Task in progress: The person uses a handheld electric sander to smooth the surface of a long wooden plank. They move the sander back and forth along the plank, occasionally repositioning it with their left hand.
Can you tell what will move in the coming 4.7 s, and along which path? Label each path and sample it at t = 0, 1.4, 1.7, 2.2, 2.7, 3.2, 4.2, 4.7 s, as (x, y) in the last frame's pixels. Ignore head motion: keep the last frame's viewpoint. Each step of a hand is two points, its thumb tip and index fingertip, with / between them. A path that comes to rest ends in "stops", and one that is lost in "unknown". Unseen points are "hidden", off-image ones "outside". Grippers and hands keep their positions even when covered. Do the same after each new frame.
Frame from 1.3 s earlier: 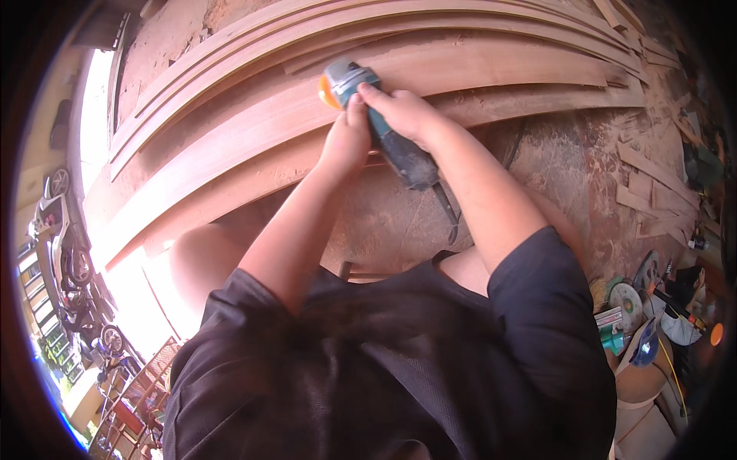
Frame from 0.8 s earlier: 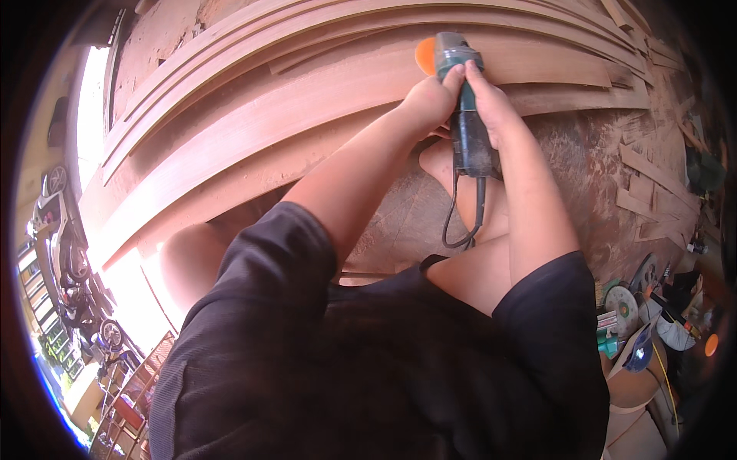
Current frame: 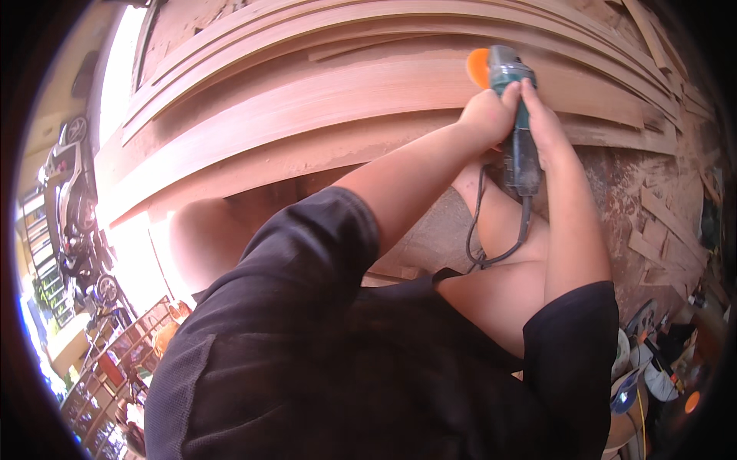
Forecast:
teal electric sander with orange disc: (515, 115) (476, 113) (430, 149) (299, 156) (443, 129) (311, 147) (320, 166) (422, 165)
long wide wooden plank: (334, 92) (213, 152) (225, 142) stops
left hand: (512, 82)/(500, 114) (279, 147)/(266, 112) (402, 125)/(402, 137) (266, 125)/(301, 135) (436, 92)/(434, 119) (279, 117)/(308, 131) (291, 139)/(319, 150) (411, 136)/(414, 154)
right hand: (522, 77)/(502, 94) (521, 72)/(467, 82) (436, 99)/(420, 120) (272, 117)/(290, 135) (445, 88)/(425, 108) (284, 107)/(301, 128) (298, 132)/(318, 147) (425, 126)/(412, 139)

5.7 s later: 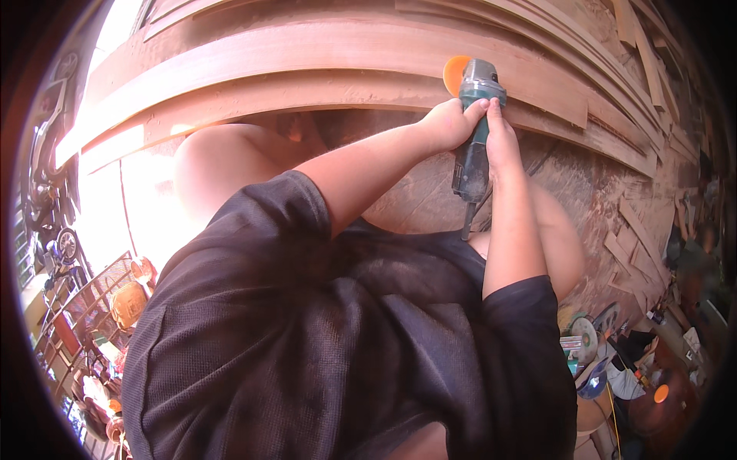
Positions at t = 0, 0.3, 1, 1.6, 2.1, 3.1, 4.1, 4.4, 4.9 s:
teal electric sander with orange disc: (477, 127) (417, 119) (414, 110) (507, 122) (414, 78) (480, 110) (497, 111) (378, 88) (550, 132)
left hand: (483, 102)/(463, 119) (415, 92)/(411, 110) (410, 77)/(404, 96) (522, 96)/(497, 115) (413, 53)/(404, 66) (472, 92)/(449, 100) (507, 79)/(494, 100) (368, 59)/(382, 81) (563, 108)/(541, 122)
right hand: (492, 98)/(469, 106) (425, 85)/(417, 102) (418, 70)/(409, 90) (526, 96)/(498, 101) (433, 42)/(409, 56) (491, 76)/(470, 90) (512, 79)/(488, 88) (374, 49)/(385, 68) (565, 106)/(540, 112)

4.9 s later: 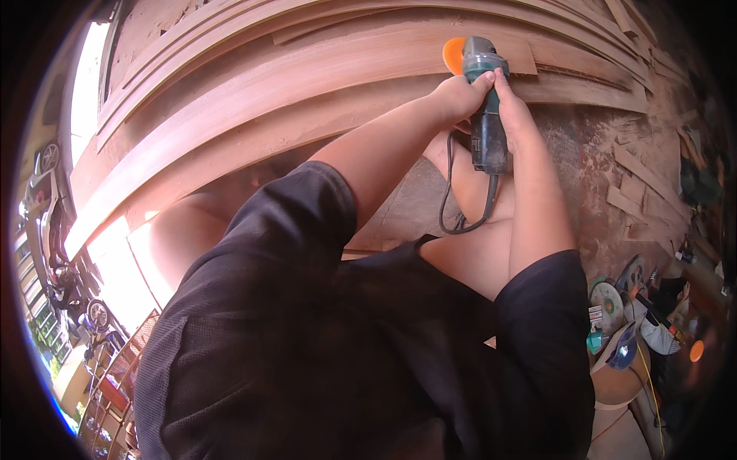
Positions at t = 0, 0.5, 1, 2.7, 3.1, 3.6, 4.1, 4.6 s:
teal electric sander with orange disc: (486, 103) (404, 110) (499, 113) (500, 119) (472, 118) (418, 98) (504, 88) (397, 84)
left hand: (488, 72)/(475, 95) (393, 75)/(396, 97) (506, 88)/(490, 107) (506, 91)/(490, 112) (473, 89)/(464, 109) (404, 65)/(405, 82) (508, 56)/(500, 77) (377, 50)/(392, 66)
right hand: (494, 67)/(472, 84) (399, 67)/(397, 87) (512, 80)/(491, 93) (511, 85)/(490, 99) (479, 84)/(462, 101) (411, 59)/(405, 85) (514, 51)/(492, 70) (383, 44)/(385, 74)

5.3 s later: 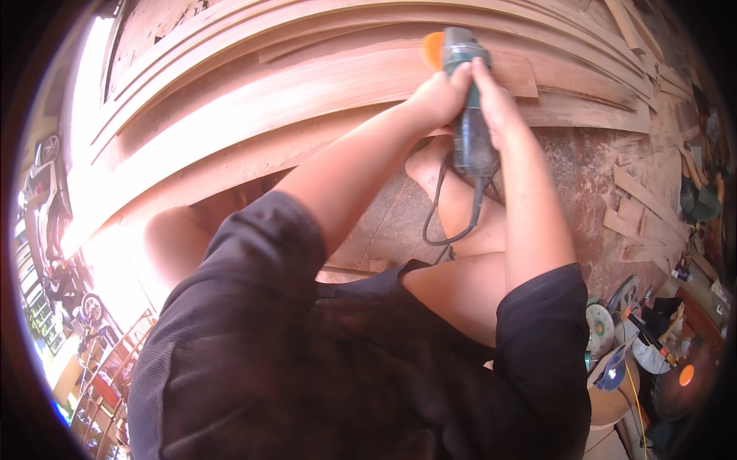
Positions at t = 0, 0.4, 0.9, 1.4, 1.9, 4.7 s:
teal electric sander with orange disc: (470, 101) (409, 110) (447, 103) (481, 107) (485, 107) (529, 66)
long wide wooden plank: (258, 103) (258, 103) (258, 103) (258, 103) (258, 103) (146, 173)
left hand: (466, 64)/(458, 89) (388, 75)/(405, 88) (440, 65)/(439, 89) (476, 73)/(469, 93) (483, 73)/(473, 97) (266, 104)/(267, 81)
right hand: (476, 58)/(455, 80) (393, 70)/(396, 105) (449, 58)/(436, 85) (486, 64)/(468, 85) (497, 64)/(473, 85) (627, 70)/(573, 15)

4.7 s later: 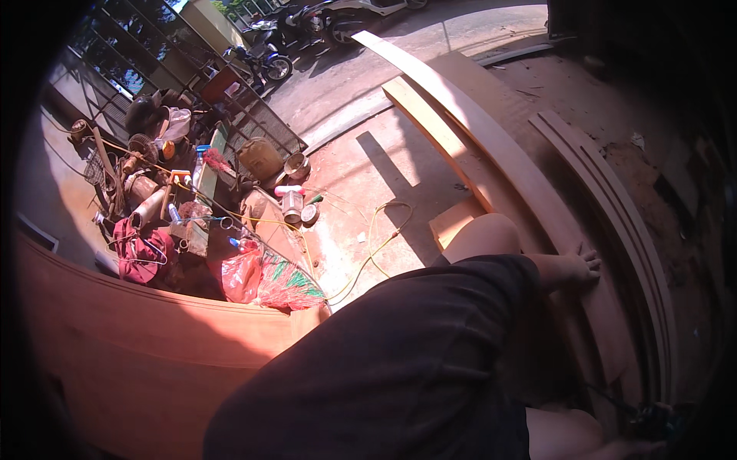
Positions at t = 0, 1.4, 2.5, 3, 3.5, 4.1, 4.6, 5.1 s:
teal electric sander with orange disc: (651, 421) (638, 449) (634, 422) (612, 428) (599, 399) (596, 400) (588, 352) (595, 387)
long wide wooden plank: (530, 184) (569, 217) (597, 248) (573, 223) stops
left hand: (586, 285)/(599, 278) (598, 303)/(615, 294) (595, 435)/(599, 412) (601, 249)/(598, 234) (602, 249)/(598, 235) (601, 242)/(597, 231) stops

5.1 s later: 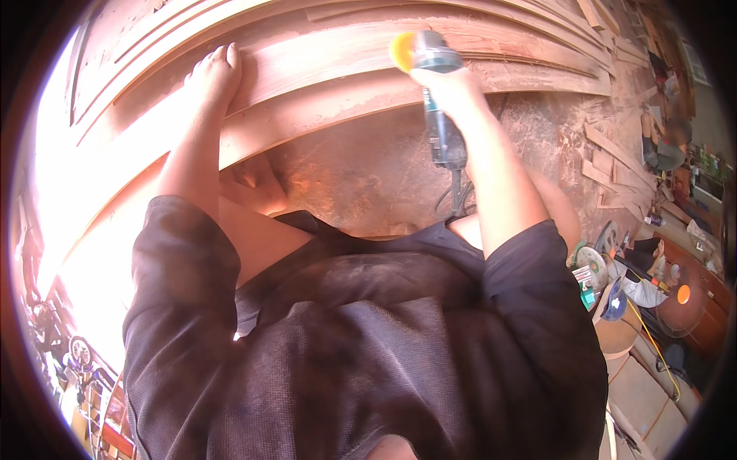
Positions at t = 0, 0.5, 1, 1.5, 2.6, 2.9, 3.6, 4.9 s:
teal electric sander with orange disc: (440, 98) (431, 102) (364, 103) (461, 105) (407, 94) (397, 95) (368, 103) (458, 88)
left hand: (231, 47)/(223, 47) (224, 48)/(217, 50) (224, 47)/(218, 47) (223, 49)/(217, 52) (222, 47)/(216, 51) (215, 48)/(213, 50) (214, 49)/(211, 51) (222, 50)/(221, 50)
right hand: (412, 77)/(428, 78) (407, 94)/(424, 83) (344, 104)/(375, 92) (432, 83)/(446, 84) (383, 75)/(404, 76) (375, 99)/(398, 83) (353, 107)/(383, 92) (429, 62)/(443, 69)

